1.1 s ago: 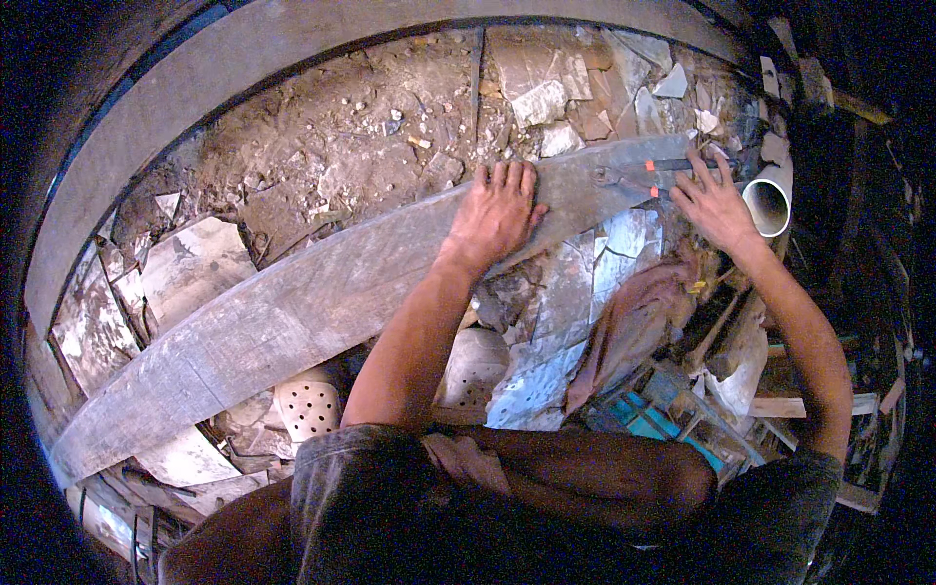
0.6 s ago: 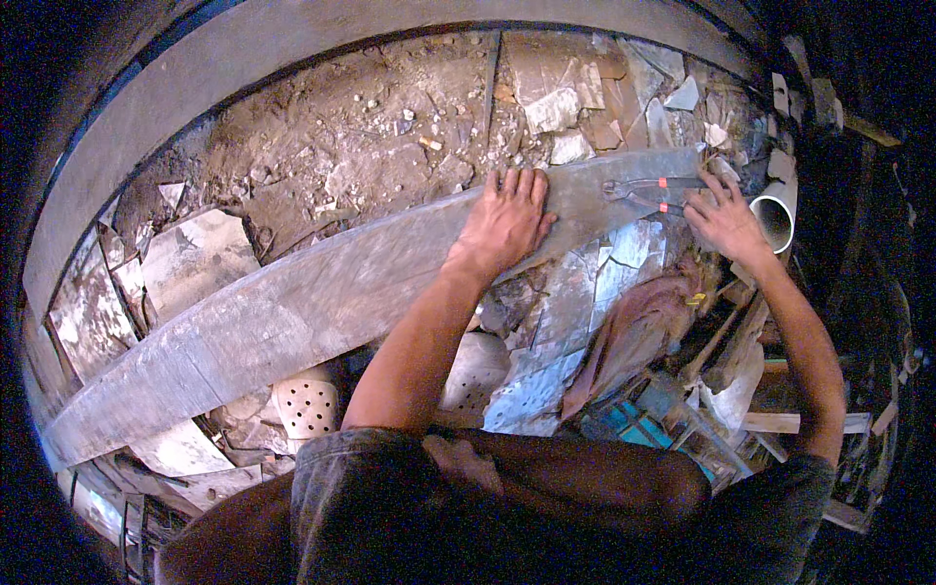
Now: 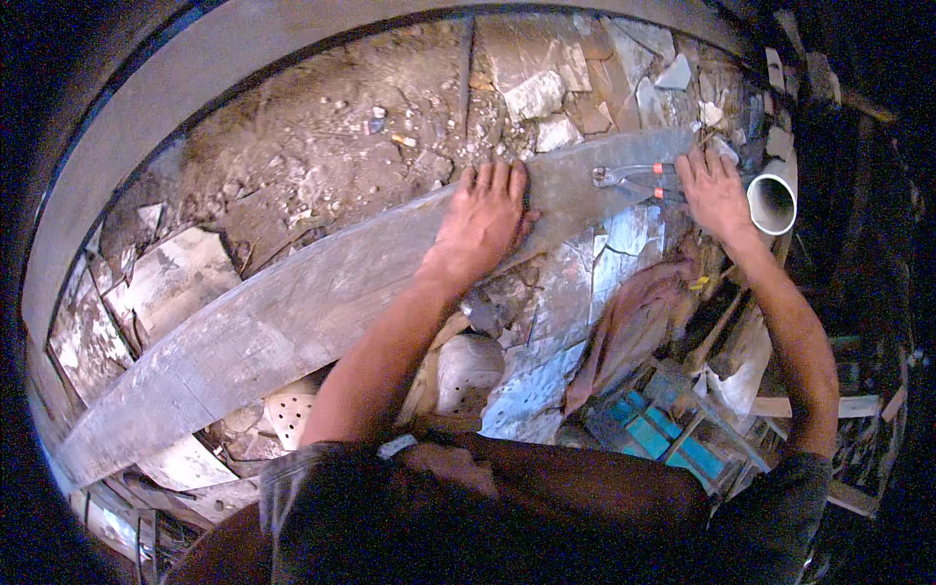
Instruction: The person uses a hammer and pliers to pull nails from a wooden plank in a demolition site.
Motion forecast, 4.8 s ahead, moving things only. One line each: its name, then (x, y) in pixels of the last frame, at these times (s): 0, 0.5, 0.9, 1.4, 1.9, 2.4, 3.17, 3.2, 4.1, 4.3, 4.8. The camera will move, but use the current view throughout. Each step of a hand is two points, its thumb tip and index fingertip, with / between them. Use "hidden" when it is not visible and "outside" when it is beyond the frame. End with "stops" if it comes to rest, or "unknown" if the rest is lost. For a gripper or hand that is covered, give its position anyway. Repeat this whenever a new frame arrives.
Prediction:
pliers with black and orange handles: (654, 180) (653, 182) (643, 184) (651, 178) (642, 175) (640, 177) (643, 179) (643, 180) (662, 179) (658, 187) (625, 191)
left hand: (531, 208)/(510, 165) (541, 212)/(516, 166) (544, 211)/(516, 167) (541, 201)/(517, 163) (543, 206)/(519, 166) (547, 204)/(522, 166) (549, 205)/(524, 168) (549, 205)/(524, 167) (632, 205)/(622, 141) (634, 205)/(630, 143) (577, 217)/(589, 153)
right hand: (690, 184)/(685, 159) (676, 182)/(672, 154) (664, 195)/(661, 157) (686, 199)/(682, 182) (682, 207)/(676, 186) (685, 206)/(680, 187) (698, 177)/(694, 150) (698, 175)/(694, 149) (736, 193)/(694, 136) (751, 206)/(689, 159) (675, 184)/(659, 179)

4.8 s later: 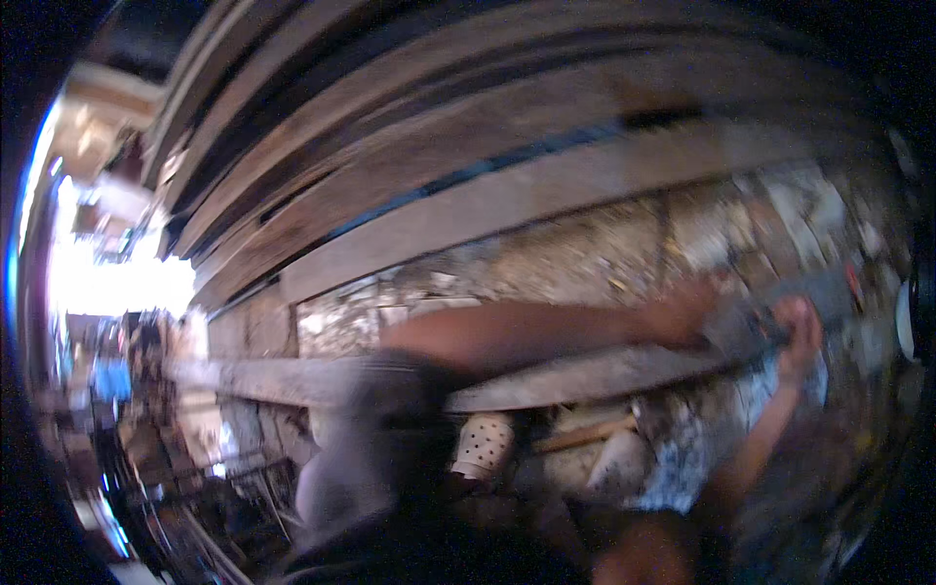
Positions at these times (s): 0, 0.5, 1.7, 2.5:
pliers with black and orange handles: (763, 322) (758, 332) (738, 440) (718, 434)
left hand: (711, 336)/(724, 289) (430, 378)/(420, 351) (464, 377)/(449, 342) (468, 376)/(453, 342)
right hand: (800, 308)/(792, 308) (754, 303)/(752, 304) (799, 452)/(792, 445) (710, 453)/(731, 437)

